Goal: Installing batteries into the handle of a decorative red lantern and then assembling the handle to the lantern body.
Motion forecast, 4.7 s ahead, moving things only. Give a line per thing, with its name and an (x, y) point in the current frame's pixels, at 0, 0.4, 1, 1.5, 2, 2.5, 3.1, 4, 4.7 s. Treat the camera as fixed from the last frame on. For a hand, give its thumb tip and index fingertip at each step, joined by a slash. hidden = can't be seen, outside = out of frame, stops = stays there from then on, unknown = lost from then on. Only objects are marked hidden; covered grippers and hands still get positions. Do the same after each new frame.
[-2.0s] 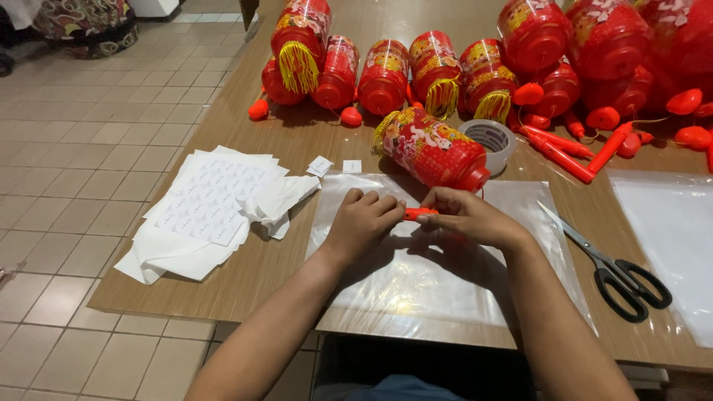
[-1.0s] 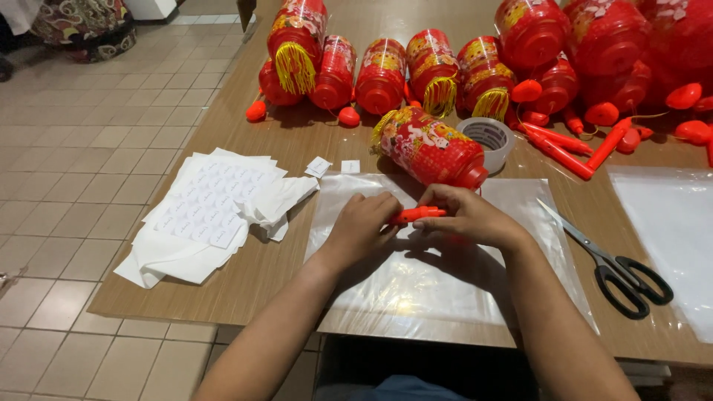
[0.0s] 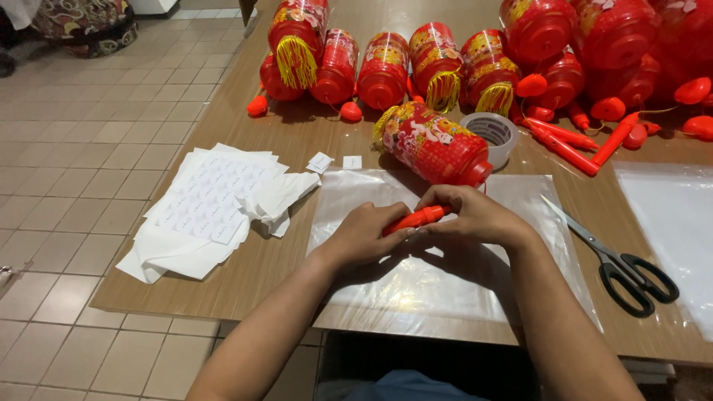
left hand: (413, 232)/(408, 225) (415, 228)/(400, 227) (409, 225)/(401, 225) (412, 230)/(395, 230) (410, 229)/(394, 231) (409, 228)/(399, 228) (407, 233)/(399, 233) (402, 230)/(402, 238) (407, 235)/(404, 242)
right hand: (422, 235)/(416, 213) (421, 236)/(410, 211) (417, 219)/(410, 214) (417, 226)/(412, 217) (417, 226)/(410, 216) (420, 222)/(412, 212) (420, 225)/(419, 222) (423, 233)/(420, 214) (446, 184)/(447, 164)

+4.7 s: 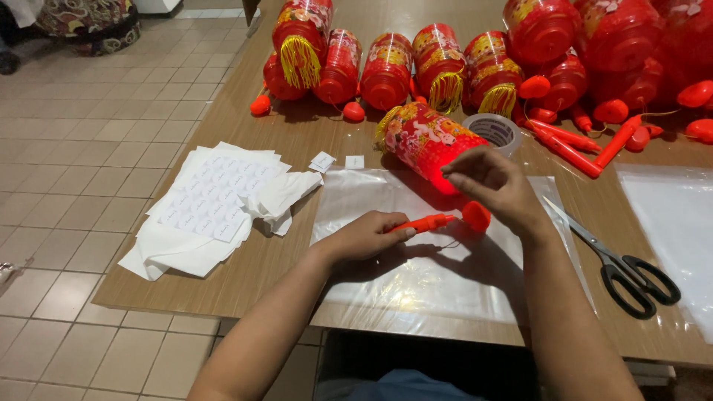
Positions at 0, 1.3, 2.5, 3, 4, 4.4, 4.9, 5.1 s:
red plastic handle tube: (410, 227) (407, 223) (404, 221) (405, 222) (406, 214) (401, 213) stops
red handle cap with wired heart charm: (440, 221) (438, 216) (436, 213) (437, 215) (435, 206) (431, 201) stops
left hand: (410, 235)/(406, 241) (412, 234)/(406, 245) (409, 233)/(404, 239) (407, 231)/(403, 236) (404, 218)/(400, 227) (403, 220)/(402, 221) stops
right hand: (449, 184)/(450, 164) (481, 149)/(481, 159) (475, 151)/(475, 161) (472, 153)/(473, 161) (465, 157)/(467, 165) (449, 169)/(448, 169) (481, 145)/(475, 157) (462, 156)/(459, 165)

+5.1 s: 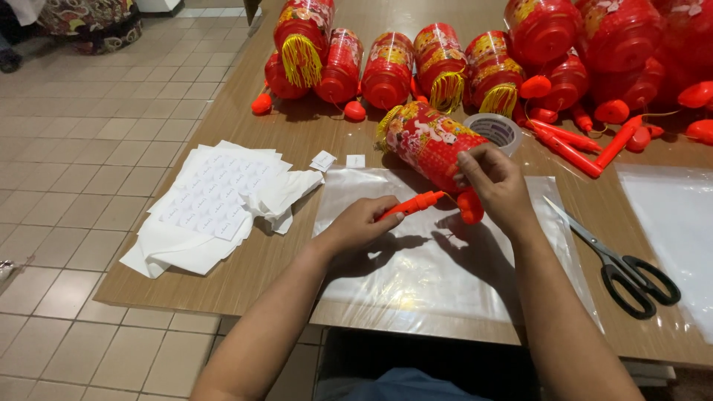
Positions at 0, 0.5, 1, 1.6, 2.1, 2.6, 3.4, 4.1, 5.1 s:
red plastic handle tube: (401, 208) (398, 210) (404, 206) (405, 210) (406, 215) (406, 214) (407, 217) stops
red handle cap with wired heart charm: (431, 197) (428, 203) (431, 194) (432, 200) (434, 206) (434, 204) (436, 208) stops
left hand: (401, 217)/(398, 219) (406, 216)/(392, 224) (402, 213)/(401, 216) (406, 216)/(400, 222) (407, 220)/(404, 228) stops
right hand: (462, 156)/(459, 165) (456, 160)/(451, 166) (454, 160)/(450, 167) (424, 209)/(417, 194) (423, 219)/(418, 206) (423, 218)/(419, 204) (425, 221)/(420, 206) (424, 221)/(420, 209) (500, 177)/(484, 179)

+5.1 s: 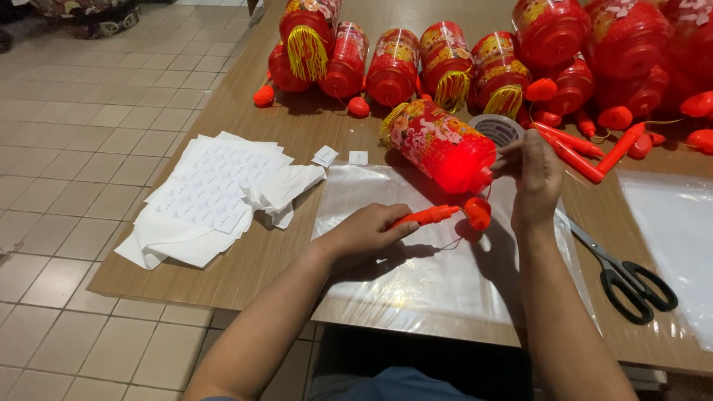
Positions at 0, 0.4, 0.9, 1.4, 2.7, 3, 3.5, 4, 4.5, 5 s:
left hand: (416, 224)/(408, 230) (418, 223)/(409, 229) (418, 223)/(410, 229) (414, 229)/(409, 227) (418, 228)/(400, 230) (411, 239)/(404, 223) (406, 244)/(406, 237) (402, 229)/(403, 220) (405, 238)/(406, 232) (406, 239)/(408, 233)
right hand: (506, 178)/(489, 180) (538, 134)/(503, 155) (532, 134)/(502, 155) (530, 135)/(501, 156) (424, 225)/(418, 209) (423, 223)/(423, 219) (426, 231)/(426, 214) (427, 222)/(423, 211) (428, 234)/(421, 205) (428, 228)/(428, 212)

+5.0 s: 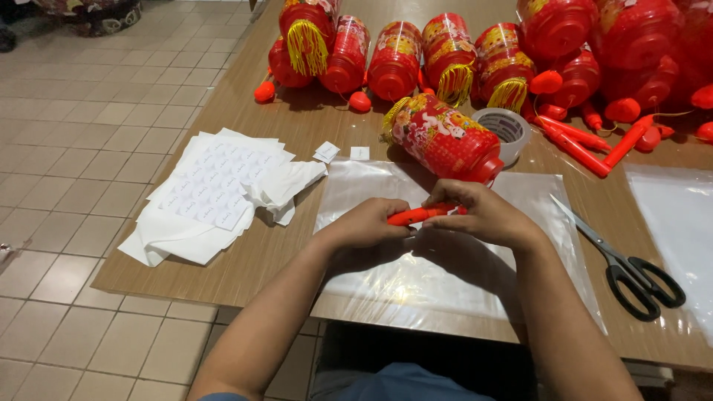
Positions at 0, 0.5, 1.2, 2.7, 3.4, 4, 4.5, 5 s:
red plastic handle tube: (405, 217) (405, 219) (404, 227) (404, 198) (397, 186) (401, 190) (402, 189) (409, 192)
red handle cap with wired heart charm: (438, 211) (438, 210) (438, 223) (416, 215) stops
blue and white battery: hidden hidden hidden hidden (530, 137) (534, 160) stops
left hand: (406, 235)/(408, 229) (407, 235)/(413, 224) (411, 246)/(406, 244) (390, 206)/(400, 190) (396, 200)/(397, 188) (404, 207)/(402, 187) (403, 206)/(402, 185) (402, 208)/(405, 182)
right hand: (428, 224)/(428, 209) (426, 216)/(424, 207) (427, 233)/(426, 219) (424, 202)/(420, 184) (537, 135)/(554, 124) (534, 161)/(546, 145) (529, 154)/(568, 136) (437, 174)/(428, 169)

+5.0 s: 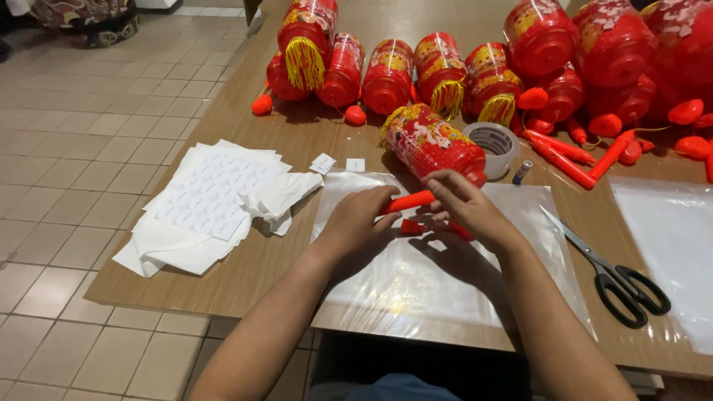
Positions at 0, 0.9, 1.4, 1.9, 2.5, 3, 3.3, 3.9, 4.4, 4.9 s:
red plastic handle tube: (405, 202) (402, 202) (395, 187) (399, 170) (397, 170) (396, 171) (396, 171) (400, 196) (401, 199) (400, 207)
red handle cap with wired heart charm: (411, 227) (411, 227) (411, 227) (411, 227) (411, 227) (411, 227) (411, 227) (413, 223) (436, 207) (436, 213)
blue and white battery: hidden hidden hidden (550, 137) (535, 169) stops
left hand: (398, 217)/(401, 192) (388, 195)/(405, 204) (375, 189)/(392, 184) (381, 190)/(388, 163) (390, 193)/(389, 165) (390, 193)/(389, 168) (392, 193)/(389, 168) (390, 207)/(394, 189) (398, 202)/(395, 192) (399, 210)/(394, 202)
right hand: (432, 184)/(423, 179) (421, 188)/(407, 200) (431, 193)/(423, 188) (543, 144)/(554, 130) (531, 173)/(536, 160) (526, 179)/(536, 164) (548, 167)/(566, 151) (416, 233)/(415, 213) (433, 221)/(434, 198) (432, 226)/(430, 205)

